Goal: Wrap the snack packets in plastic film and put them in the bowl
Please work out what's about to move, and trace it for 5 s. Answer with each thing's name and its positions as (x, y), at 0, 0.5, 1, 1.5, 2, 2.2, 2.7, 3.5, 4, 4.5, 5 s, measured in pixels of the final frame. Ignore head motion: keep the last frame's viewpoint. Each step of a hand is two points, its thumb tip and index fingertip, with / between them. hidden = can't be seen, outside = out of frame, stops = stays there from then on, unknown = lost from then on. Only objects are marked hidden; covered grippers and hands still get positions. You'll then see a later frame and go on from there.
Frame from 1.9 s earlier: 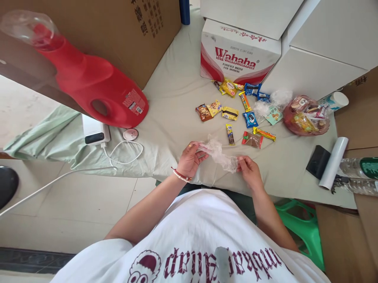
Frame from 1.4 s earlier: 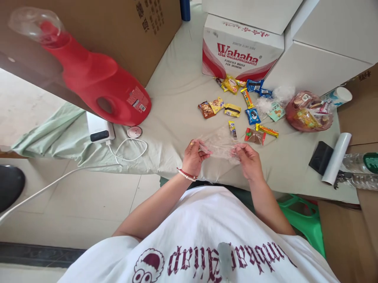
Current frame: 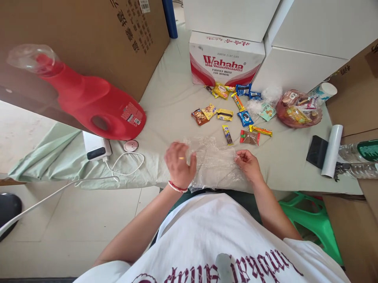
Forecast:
red-edged clear snack packet: (250, 138) (250, 138) (250, 138) (254, 139) (254, 146) (256, 141) (212, 156) (208, 156) (210, 160) stops
left hand: (195, 154)/(189, 145) (201, 163)/(196, 148) (197, 161)/(195, 145) (199, 162)/(195, 147) (202, 163)/(196, 146) (203, 163)/(197, 148) (198, 160)/(195, 146) stops
right hand: (233, 157)/(237, 154) (245, 149)/(244, 154) (251, 141)/(252, 142) (259, 138)/(255, 134) (253, 150)/(256, 149) (250, 148)/(253, 141) (217, 167)/(209, 160) (208, 164)/(203, 151) (266, 104)/(272, 89) (268, 97)/(267, 97) (234, 89)/(239, 81)

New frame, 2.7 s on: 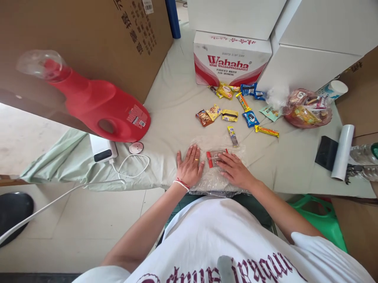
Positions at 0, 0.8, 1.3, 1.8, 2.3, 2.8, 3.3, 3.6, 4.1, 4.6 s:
yellow snack packet with black stripe: (214, 112) (214, 112) (214, 112) (214, 112) (214, 112) (214, 112) (222, 113) (261, 146) (260, 151) (265, 149)
golden yellow snack packet: (226, 91) (226, 91) (226, 91) (226, 91) (226, 91) (236, 94) stops
right hand: (222, 169)/(215, 161) (213, 166)/(208, 153) (272, 103)/(278, 88) (274, 95)/(273, 95) (239, 88)/(243, 79) (235, 91)/(235, 89) (226, 119)/(225, 112) (263, 150)/(263, 144) (261, 156)/(262, 147) (215, 169)/(208, 158)

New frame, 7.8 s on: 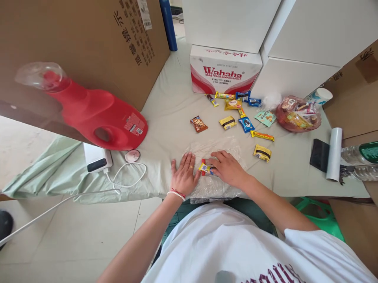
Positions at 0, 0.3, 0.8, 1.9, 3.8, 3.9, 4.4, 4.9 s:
red-edged clear snack packet: (210, 167) (210, 167) (210, 167) (210, 167) (219, 162) (219, 161) (217, 161) (212, 159)
slim purple and yellow snack packet: (207, 168) (207, 167) (211, 170) (216, 170) hidden hidden (211, 165) (204, 165)
left hand: (199, 169)/(196, 154) (199, 169)/(196, 154) (200, 169)/(196, 154) (186, 168)/(187, 169) (216, 171)/(216, 172) (222, 174)/(224, 170) (219, 177)/(225, 168) (188, 183)/(196, 176)
right hand: (212, 171)/(207, 161) (211, 171)/(208, 165) (214, 174)/(205, 164) (236, 164)/(232, 164) unknown

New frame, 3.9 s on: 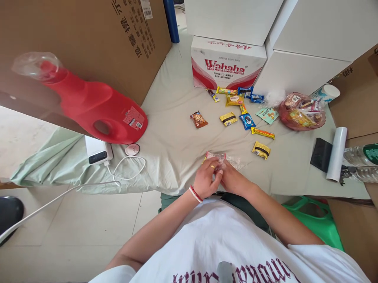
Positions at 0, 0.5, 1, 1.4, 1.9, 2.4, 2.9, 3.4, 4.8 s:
clear plastic film sheet: (219, 160) (219, 160) (208, 158) (215, 150) (318, 93) (310, 99) (302, 106) stops
red-edged clear snack packet: (216, 157) (215, 158) (209, 155) (216, 148) (318, 93) (310, 99) (302, 106) stops
slim purple and yellow snack packet: hidden (209, 162) (202, 161) (208, 152) (323, 86) hidden hidden hidden hidden
clear plastic film sheet: hidden hidden hidden hidden hidden hidden (265, 100) (238, 158) (186, 168)
left hand: (219, 171)/(222, 167) (217, 173)/(223, 165) (185, 178)/(194, 172) (191, 171)/(196, 168) (192, 172)/(197, 166) (192, 172)/(197, 167) (193, 172)/(197, 167) (202, 162)/(205, 164) (183, 167)/(181, 169)
right hand: (216, 175)/(209, 174) (232, 161)/(232, 162) (199, 167)/(201, 157) (211, 154)/(208, 151) (334, 83)/(326, 88) unknown

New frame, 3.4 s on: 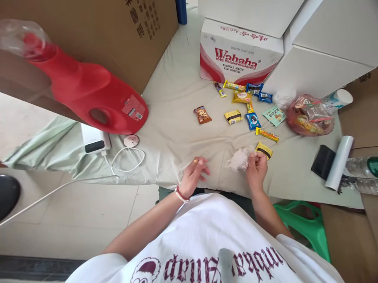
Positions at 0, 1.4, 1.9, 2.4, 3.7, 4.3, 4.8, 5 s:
clear plastic film sheet: (240, 160) (186, 166) (186, 165) (198, 162) (211, 162) (221, 166) (227, 167) (231, 170)
crumpled clear plastic film piece: hidden (302, 94) (317, 101) (336, 110) stops
left hand: (203, 161)/(206, 163) (183, 165)/(181, 167) (184, 171)/(178, 170) (201, 163)/(192, 158) (206, 152)/(203, 160) (214, 163)/(207, 153) (206, 156)/(200, 156) (217, 166)/(211, 160)
right hand: (251, 153)/(253, 157) (320, 88)/(320, 93) unknown

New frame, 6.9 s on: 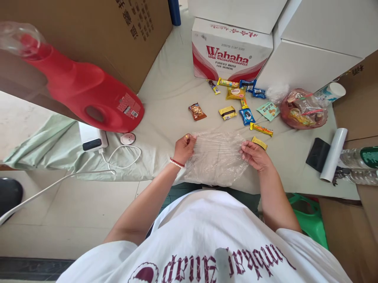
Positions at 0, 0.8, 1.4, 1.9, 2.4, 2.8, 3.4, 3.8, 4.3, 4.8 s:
yellow snack packet with black stripe: (228, 112) (228, 112) (228, 112) (228, 112) (228, 112) (228, 112) (228, 112) (224, 114) (212, 155) (214, 155)
left hand: (197, 135)/(191, 144) (208, 161)/(207, 142) (207, 156)/(201, 138) (203, 152)/(203, 139) (195, 151)/(187, 138) (195, 158)/(190, 142) (199, 155)/(197, 139) (200, 156)/(198, 139) stops
right hand: (241, 147)/(244, 146) (245, 135)/(247, 137) (236, 152)/(234, 150) (242, 173)/(245, 176) (217, 156)/(213, 154) (205, 143)/(203, 134) (237, 154)/(232, 155) (231, 117)/(222, 107) (215, 159)/(208, 147) (246, 117)/(250, 110)

